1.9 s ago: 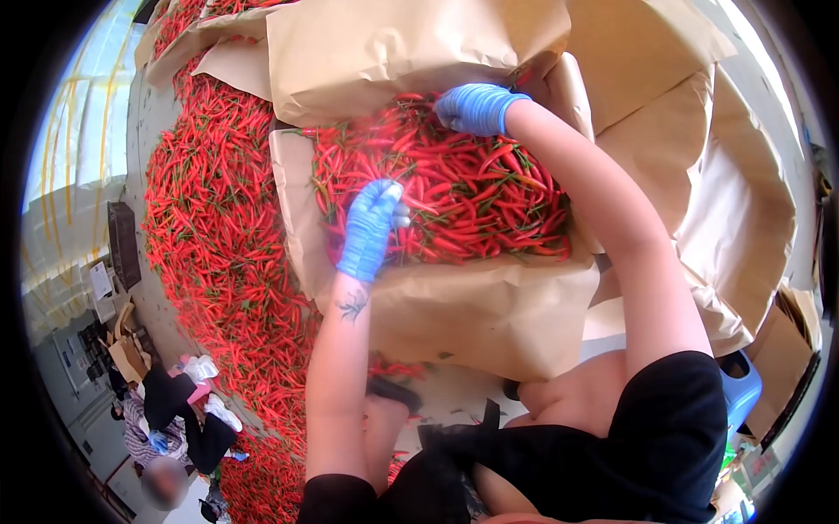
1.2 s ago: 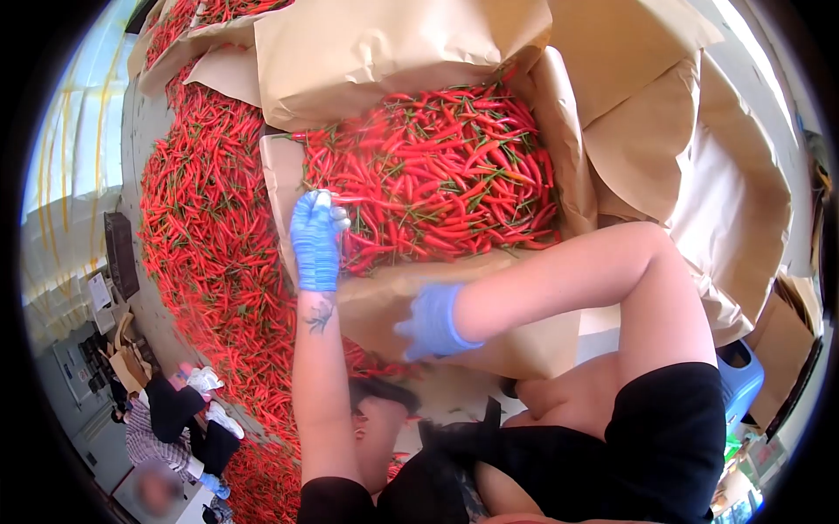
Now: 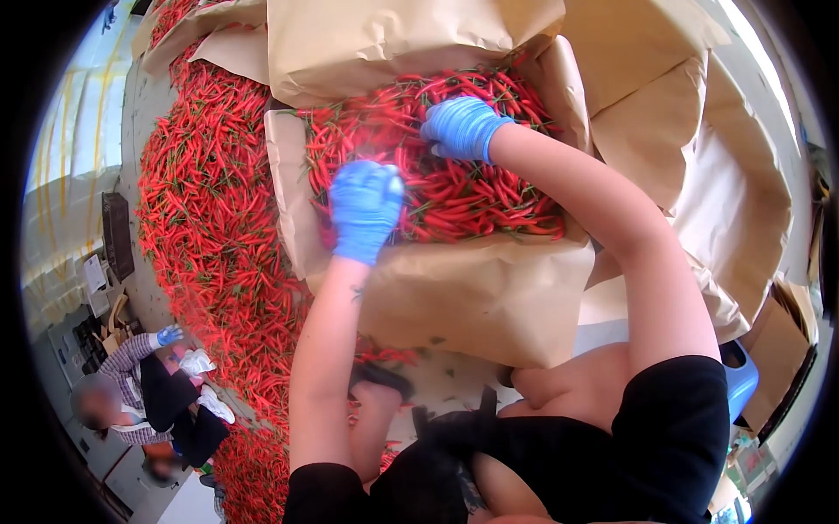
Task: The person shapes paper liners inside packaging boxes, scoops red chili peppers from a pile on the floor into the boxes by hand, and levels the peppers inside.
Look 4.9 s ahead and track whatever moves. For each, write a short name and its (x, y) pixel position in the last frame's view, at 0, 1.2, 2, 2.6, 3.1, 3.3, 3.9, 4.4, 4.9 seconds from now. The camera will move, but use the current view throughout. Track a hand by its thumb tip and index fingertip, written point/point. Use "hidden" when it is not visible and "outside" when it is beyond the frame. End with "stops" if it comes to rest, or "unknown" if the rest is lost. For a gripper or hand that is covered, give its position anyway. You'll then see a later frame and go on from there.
bunch of red chilies: hidden hidden hidden hidden (217, 298) (223, 298) (229, 294) (192, 321) (289, 184)
left hand: (393, 181)/(390, 168) (364, 252)/(365, 246) (251, 370)/(248, 350) (190, 316)/(188, 317) (189, 325)/(203, 320) (189, 324)/(203, 316) (210, 313)/(223, 304) (169, 335)/(176, 321) (173, 213)/(193, 197)
right hand: (441, 147)/(439, 140) (425, 123)/(420, 118) (381, 227)/(350, 205) (247, 261)/(253, 265) (208, 239)/(238, 248) (230, 236)/(249, 241) (227, 266)/(241, 263) (193, 277)/(184, 295) (371, 103)/(372, 114)

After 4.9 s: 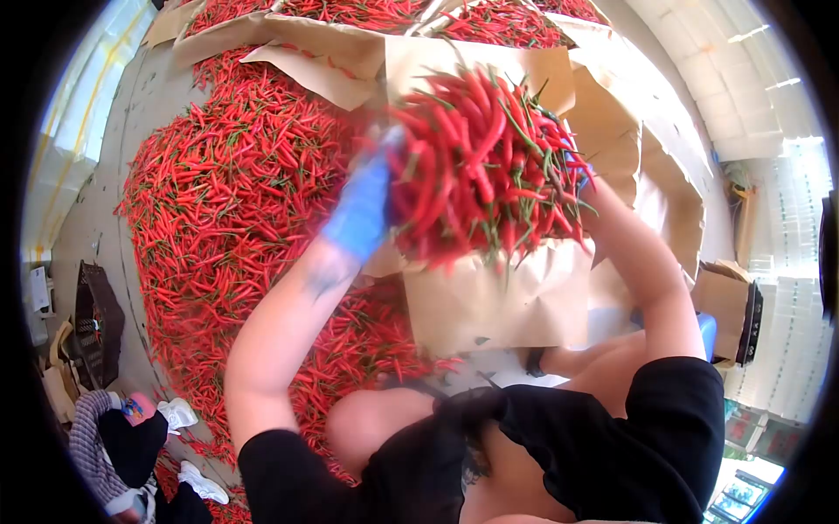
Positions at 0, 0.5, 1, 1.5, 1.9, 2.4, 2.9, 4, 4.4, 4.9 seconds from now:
bunch of red chilies: hidden hidden hidden hidden hidden hidden hidden (187, 210) (186, 220) (225, 295)
left hand: (393, 144)/(401, 145) (472, 211)/(475, 178) (452, 239)/(457, 212) (420, 282)/(431, 252) (408, 286)/(419, 257) (423, 272)/(430, 249) (424, 279)/(428, 250) (157, 230)/(150, 234) (161, 239)/(156, 240) (201, 315)/(190, 304)
right hand: (520, 135)/(502, 143) (483, 187)/(497, 161) (563, 146)/(575, 133) (566, 152)/(562, 154) (549, 161)/(548, 140) (537, 148)/(532, 145) (576, 117)/(572, 109) (180, 186)/(196, 155) (179, 209)/(196, 182) (236, 296)/(218, 256)

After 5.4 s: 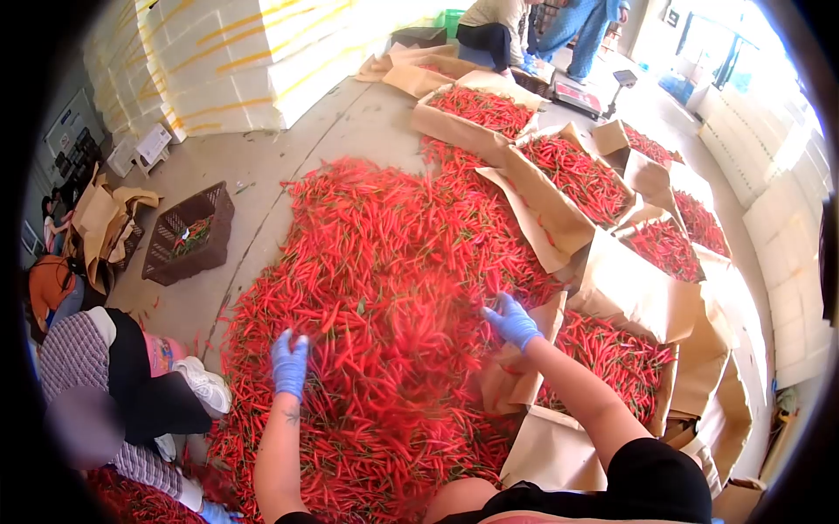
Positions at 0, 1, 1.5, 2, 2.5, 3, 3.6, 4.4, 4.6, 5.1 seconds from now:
bunch of red chilies: (400, 341) (386, 346) (388, 346) (396, 353) (465, 356) (634, 346) (620, 347) hidden hidden hidden
left hand: (303, 338)/(286, 331) (333, 334)/(336, 339) (333, 331)/(346, 334) (356, 350)/(364, 341) (419, 318)/(433, 308) (617, 319)/(610, 313) (619, 348)/(612, 324) (598, 394)/(612, 369) (572, 415)/(594, 395) (572, 413)/(593, 395)
right hand: (481, 313)/(501, 293) (434, 326)/(436, 328) (438, 317)/(431, 330) (446, 334)/(422, 340) (533, 317)/(494, 322) (682, 332)/(667, 332) (633, 346)/(642, 328) (657, 286)/(662, 277) (649, 273)/(652, 258) (659, 265)/(655, 260)

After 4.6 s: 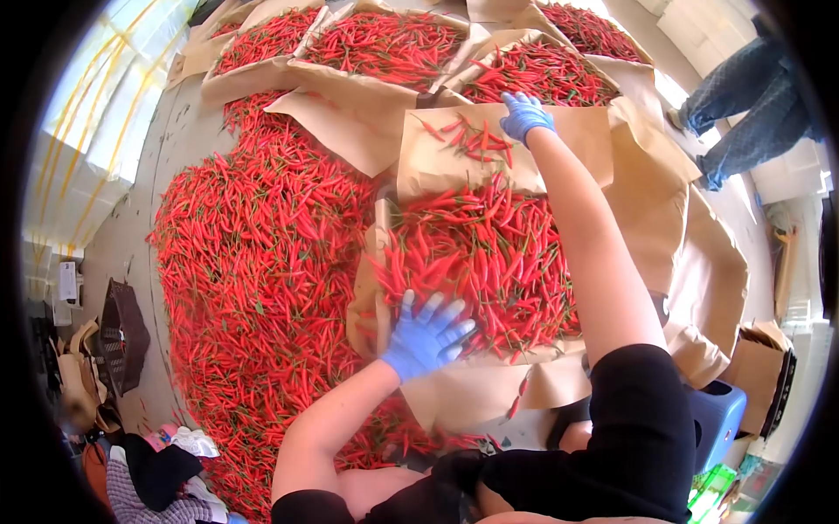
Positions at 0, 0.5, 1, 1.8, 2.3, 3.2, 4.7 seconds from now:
left hand: (456, 350)/(471, 321) (456, 347)/(471, 320) (453, 341)/(462, 317) (460, 236)/(458, 214) (460, 285)/(461, 249) (523, 395)/(522, 370) (481, 329)/(478, 319)
right hand: (508, 117)/(509, 94) (513, 102)/(505, 98) (550, 105)/(551, 56) (529, 248)/(532, 212) (535, 277)/(534, 243) (560, 361)/(559, 353) (517, 297)/(515, 278)

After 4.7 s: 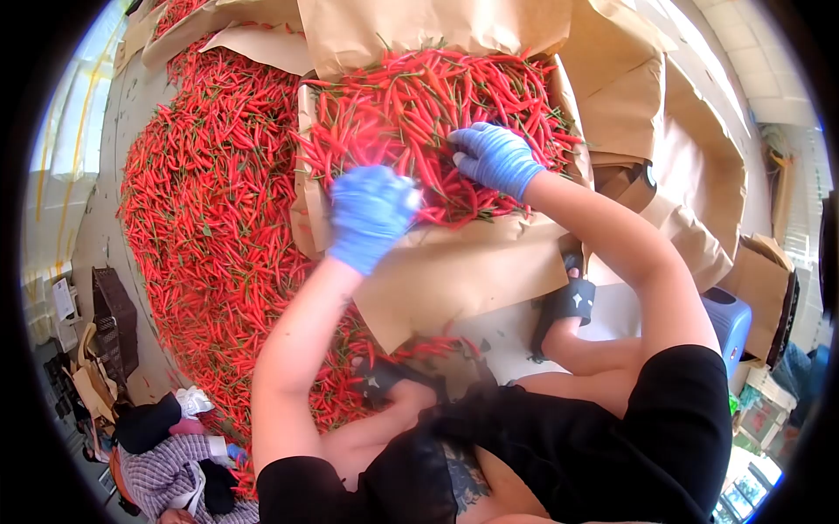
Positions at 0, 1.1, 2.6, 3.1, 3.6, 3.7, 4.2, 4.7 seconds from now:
left hand: (413, 196)/(407, 183) (442, 124)/(442, 122) (389, 187)/(376, 146) (387, 208)/(384, 160) (430, 160)/(426, 116) (432, 154)/(419, 111) (297, 206)/(314, 207) (302, 175)/(315, 174)
right hand: (458, 159)/(454, 140) (460, 123)/(452, 126) (416, 126)/(402, 94) (376, 132)/(373, 88) (506, 110)/(501, 76) (506, 101)/(502, 70) (565, 215)/(550, 222) (548, 189)/(533, 199)

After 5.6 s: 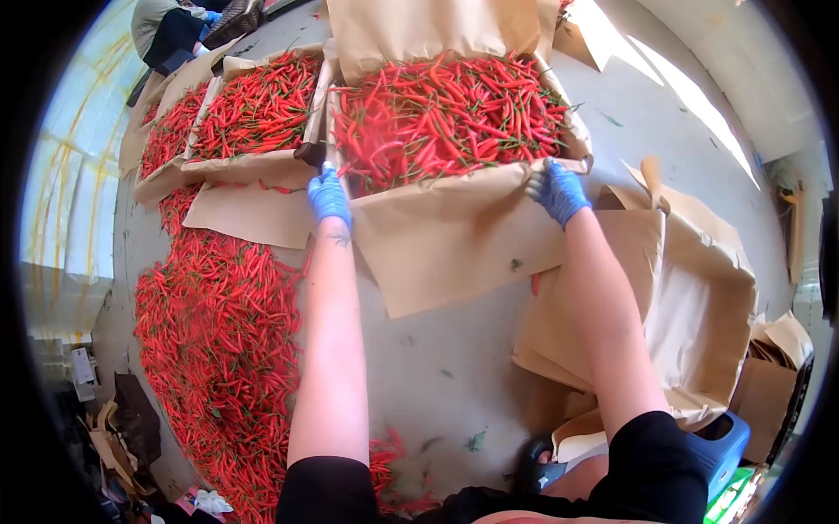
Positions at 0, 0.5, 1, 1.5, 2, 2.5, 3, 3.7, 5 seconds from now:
paper-lined box of red chilies: (452, 124) (456, 109) (450, 85) (444, 75) (451, 84) (507, 81) stops
empty paper-lined box: (695, 314) (695, 314) (695, 314) (695, 314) (695, 314) (658, 318) (674, 322) (728, 403) (411, 392)
left hand: (325, 160)/(336, 176) (353, 188)/(343, 198) (355, 149)/(349, 160) (454, 280)/(421, 262) (449, 314)/(422, 281) (577, 288)/(569, 273) (635, 309)/(620, 286) (634, 434)/(615, 291) (363, 460)/(362, 442)
right hand: (547, 158)/(539, 167) (518, 150)/(513, 165) (502, 116)/(495, 123) (497, 90)/(495, 101) (489, 97)/(495, 111) (735, 334)/(747, 326) (730, 349)/(736, 348) unknown

